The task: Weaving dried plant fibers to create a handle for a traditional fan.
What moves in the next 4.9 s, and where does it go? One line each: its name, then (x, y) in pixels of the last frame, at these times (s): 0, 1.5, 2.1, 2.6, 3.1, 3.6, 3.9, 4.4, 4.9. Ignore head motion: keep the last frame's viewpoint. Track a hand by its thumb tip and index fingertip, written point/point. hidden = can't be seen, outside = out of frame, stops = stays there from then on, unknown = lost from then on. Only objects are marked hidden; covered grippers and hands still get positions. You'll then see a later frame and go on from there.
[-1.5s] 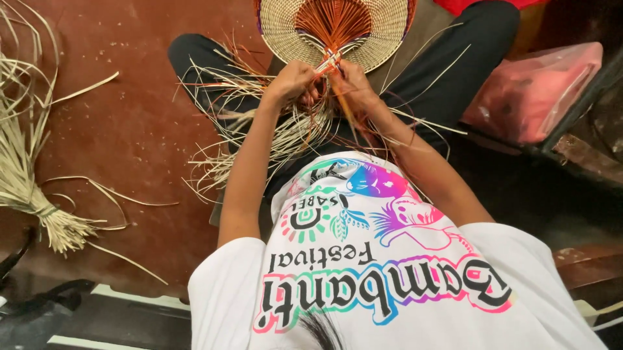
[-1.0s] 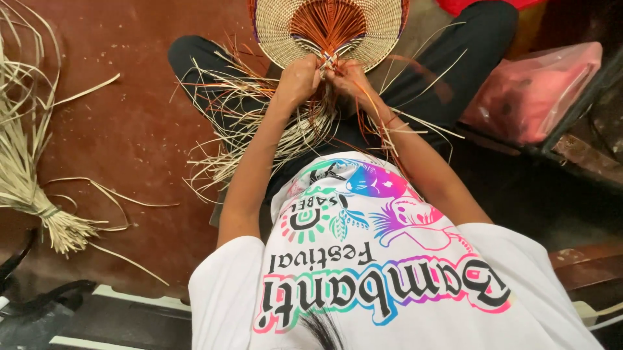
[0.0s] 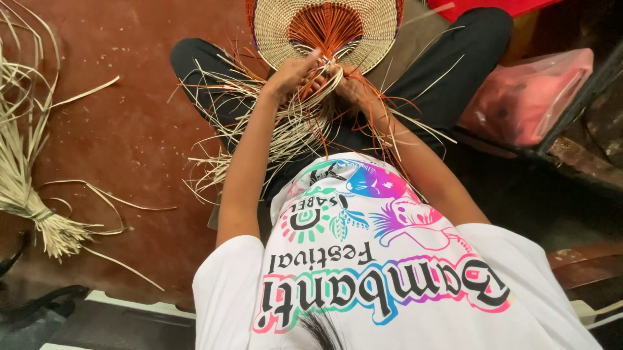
woven cream and orange fan with loose handle fibers: (326, 26) (325, 26) (331, 25) (333, 9) (333, 6) (332, 8) (335, 16) (330, 19) (332, 21)
left hand: (317, 52)/(324, 73) (332, 107)/(326, 105) (288, 68)/(282, 75) (315, 38)/(313, 44) (325, 44)/(322, 58) (338, 47)/(318, 59) (329, 58)/(323, 65) (325, 62)/(325, 54) (326, 58)/(320, 65)
right hand: (331, 71)/(329, 78) (326, 84)/(323, 75) (329, 83)/(324, 70) (331, 66)/(328, 61) (334, 64)/(333, 62) (340, 65)/(331, 56) (333, 66)/(330, 59) stops

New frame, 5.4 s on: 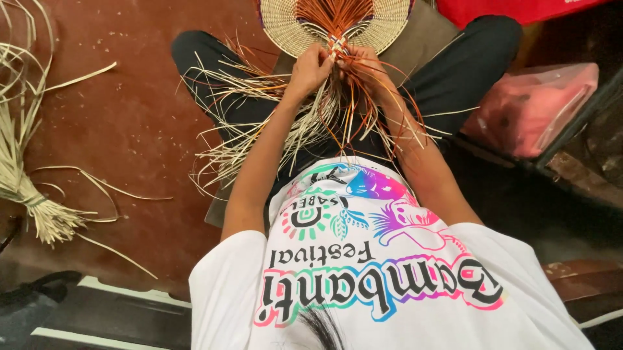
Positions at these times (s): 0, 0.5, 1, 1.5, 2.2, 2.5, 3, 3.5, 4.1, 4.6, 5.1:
woven cream and orange fan with loose handle fibers: (335, 14) (339, 14) (336, 18) (337, 20) (337, 25) (335, 26) (334, 28) (336, 30) (332, 19) (335, 25) (335, 29)
left hand: (331, 60)/(323, 62) (330, 65)/(323, 69) (346, 63)/(326, 71) (331, 68)/(332, 61) (331, 64)/(329, 70) (329, 63)/(330, 65) (328, 66)/(330, 67) (339, 66)/(336, 73) (326, 54)/(326, 80) (324, 63)/(330, 73) (325, 68)/(329, 73)
right hand: (337, 64)/(335, 59) (338, 65)/(336, 59) (339, 70)/(336, 63) (342, 65)/(334, 54) (343, 72)/(345, 61) (344, 81)/(342, 61) (348, 70)/(349, 56) (351, 67)/(351, 56) (349, 66)/(349, 53) (344, 68)/(343, 45) (345, 68)/(341, 46)

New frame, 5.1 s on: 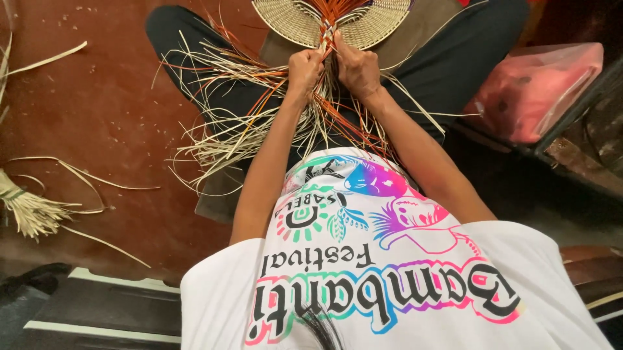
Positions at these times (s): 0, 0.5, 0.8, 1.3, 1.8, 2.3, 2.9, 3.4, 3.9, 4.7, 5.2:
woven cream and orange fan with loose handle fibers: (331, 9) (331, 6) (330, 3) outside outside outside outside outside (333, 1) outside outside
left hand: (320, 52)/(324, 58) (319, 52)/(324, 57) (321, 49)/(324, 58) (327, 50)/(325, 51) (326, 48)/(325, 41) (328, 54)/(328, 54) (327, 48)/(324, 57) (326, 45)/(318, 65) (326, 44)/(321, 63) stops
right hand: (342, 52)/(338, 29) (341, 51)/(337, 27) (340, 48)/(335, 26) (334, 55)/(333, 27) (335, 48)/(332, 44) (335, 53)/(340, 51) (331, 60)/(330, 54) (337, 54)/(333, 35) (337, 56)/(337, 52) (338, 55)/(339, 58) (339, 45)/(337, 42)

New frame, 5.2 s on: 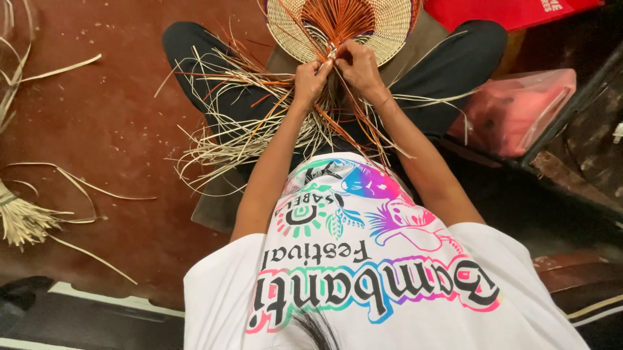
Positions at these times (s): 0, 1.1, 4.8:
right hand: (339, 61)/(337, 58) (340, 70)/(349, 70) (500, 63)/(499, 45)

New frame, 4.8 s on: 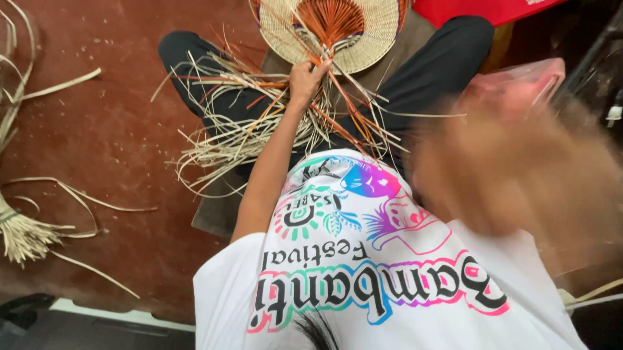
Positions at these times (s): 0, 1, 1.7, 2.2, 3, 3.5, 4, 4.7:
woven cream and orange fan with loose handle fibers: (329, 22) (323, 21) (329, 29) (325, 30) (322, 39) (322, 45) (324, 38) (326, 37)
left hand: (330, 61)/(314, 79) (327, 60)/(307, 62) (325, 73)/(320, 77) (316, 83)/(318, 80) (326, 80)/(323, 78) (326, 83)/(323, 77) (325, 78)/(325, 75) (327, 77)/(326, 75)
right hand: (461, 14)/outside (337, 61)/(339, 60) (308, 102)/(305, 112) (321, 53)/(337, 77) (334, 73)/(335, 76) (336, 79)/(339, 85) (330, 76)/(338, 83) (326, 87)/(323, 84)

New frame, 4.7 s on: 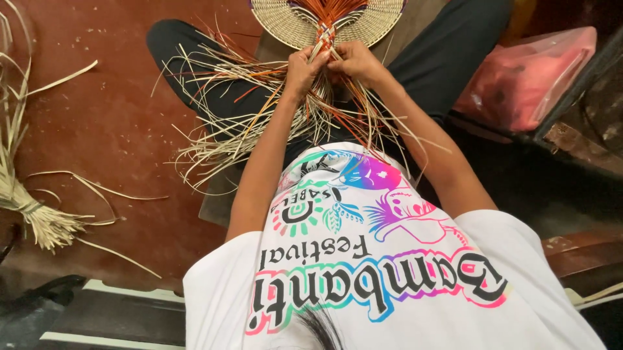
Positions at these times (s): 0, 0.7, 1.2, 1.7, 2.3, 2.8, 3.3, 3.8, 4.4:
woven cream and orange fan with loose handle fibers: (327, 10) (323, 12) (314, 13) (316, 13) (315, 13) (314, 12) (317, 16) (311, 14) (308, 15)
left hand: (329, 55)/(329, 53) (317, 59)/(319, 56) (302, 65)/(297, 68) (306, 57)/(304, 63) (300, 61)/(298, 69) (334, 63)/(333, 59) (330, 20)/outside (303, 59)/(305, 59) (293, 53)/(285, 58)
right hand: (329, 67)/(326, 63) (326, 52)/(329, 52) (311, 64)/(323, 58) (319, 58)/(327, 57) (315, 48)/(329, 64) (315, 60)/(325, 60) (312, 51)/(319, 62) (307, 52)/(321, 61) (307, 54)/(317, 60)

